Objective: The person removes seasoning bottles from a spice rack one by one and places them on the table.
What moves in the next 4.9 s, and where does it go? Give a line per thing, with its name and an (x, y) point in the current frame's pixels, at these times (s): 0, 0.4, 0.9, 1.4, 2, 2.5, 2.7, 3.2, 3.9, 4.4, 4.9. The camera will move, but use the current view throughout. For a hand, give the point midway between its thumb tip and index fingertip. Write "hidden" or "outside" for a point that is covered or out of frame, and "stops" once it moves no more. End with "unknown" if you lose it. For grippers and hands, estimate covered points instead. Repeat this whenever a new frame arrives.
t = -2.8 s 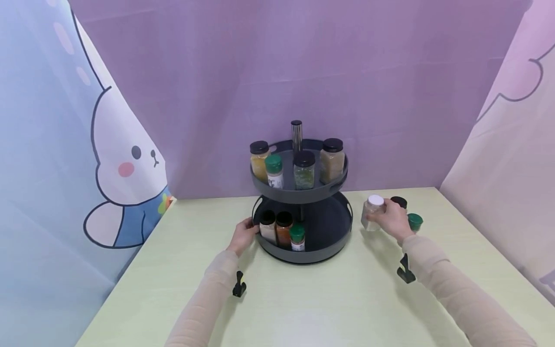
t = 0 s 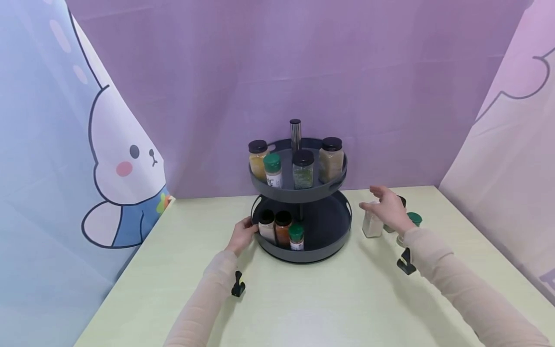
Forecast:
small green-capped red spice bottle: (297, 238) (297, 238) (297, 238) (297, 238) (297, 238) (297, 238) (297, 237) (297, 238) (297, 238) (301, 236) (311, 228)
right hand: (365, 195) (355, 203) (344, 212) (331, 217) (315, 224) (301, 230) (296, 232) (290, 240) (290, 241) (295, 236) (305, 226)

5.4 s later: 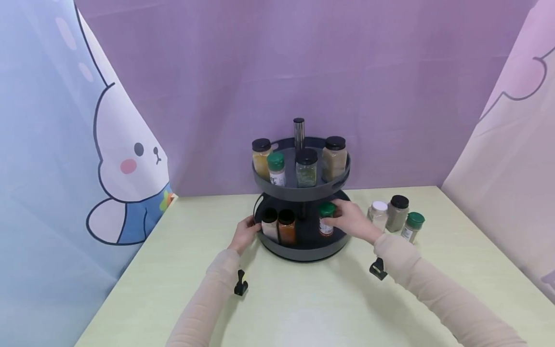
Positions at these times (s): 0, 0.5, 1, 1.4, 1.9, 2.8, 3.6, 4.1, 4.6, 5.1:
small green-capped red spice bottle: (326, 220) (349, 214) (372, 220) (383, 225) (387, 236) (390, 242) (391, 242) (393, 237) stops
right hand: (323, 214) (345, 210) (368, 216) (379, 220) (383, 231) (386, 237) (386, 228) (376, 212) (351, 211) (351, 217)

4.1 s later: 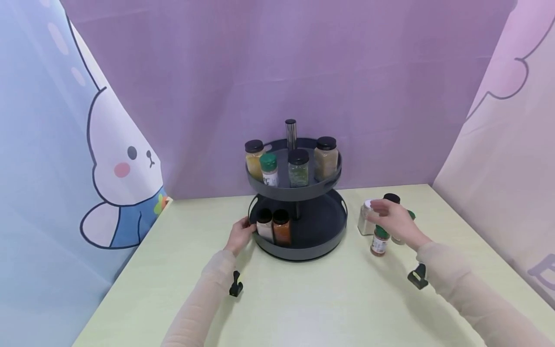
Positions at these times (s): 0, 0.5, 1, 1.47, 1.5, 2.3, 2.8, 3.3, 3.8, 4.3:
black-capped jar of pale seasoning: (265, 225) (265, 225) (265, 225) (265, 225) (265, 225) (265, 226) (265, 225) (265, 223) (262, 217) (257, 211)
left hand: (253, 221) (247, 221) (244, 220) (251, 218) (251, 218) (268, 220) (268, 224) (268, 222) (264, 215) (260, 207)
right hand: (367, 209) (343, 209) (344, 215) (339, 222) stops

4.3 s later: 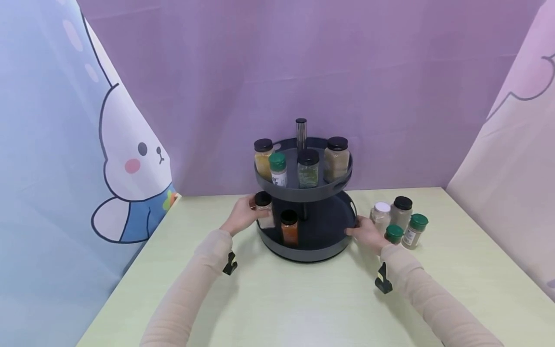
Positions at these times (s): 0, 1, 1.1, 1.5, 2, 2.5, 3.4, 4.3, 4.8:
black-capped jar of pale seasoning: (265, 210) (236, 209) (233, 210) (221, 214) (215, 222) (210, 226) stops
left hand: (268, 206) (238, 203) (235, 204) (221, 210) (212, 216) (209, 222) (207, 223) (209, 204) (227, 204)

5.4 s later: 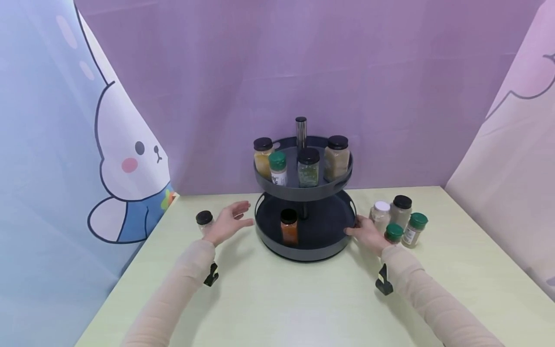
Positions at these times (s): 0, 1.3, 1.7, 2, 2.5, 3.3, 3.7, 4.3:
black-capped jar of red-orange spice: (289, 227) (289, 227) (289, 227) (289, 227) (289, 227) (279, 215) (267, 212) (245, 212)
left hand: (250, 211) (289, 225) (290, 225) (290, 225) (290, 226) (280, 213) (267, 210) (247, 210)

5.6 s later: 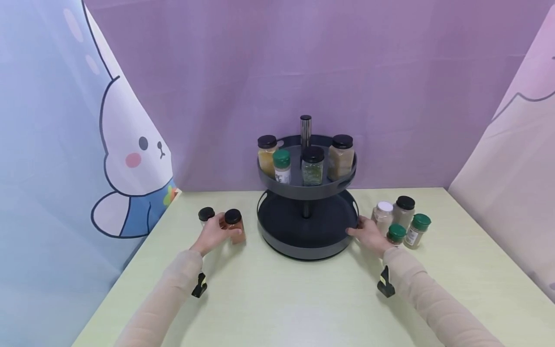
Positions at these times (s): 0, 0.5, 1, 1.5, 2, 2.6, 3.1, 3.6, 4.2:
left hand: (235, 225) (235, 229) (236, 229) (235, 228) (236, 229) (229, 222) (239, 207) (254, 176) (261, 172)

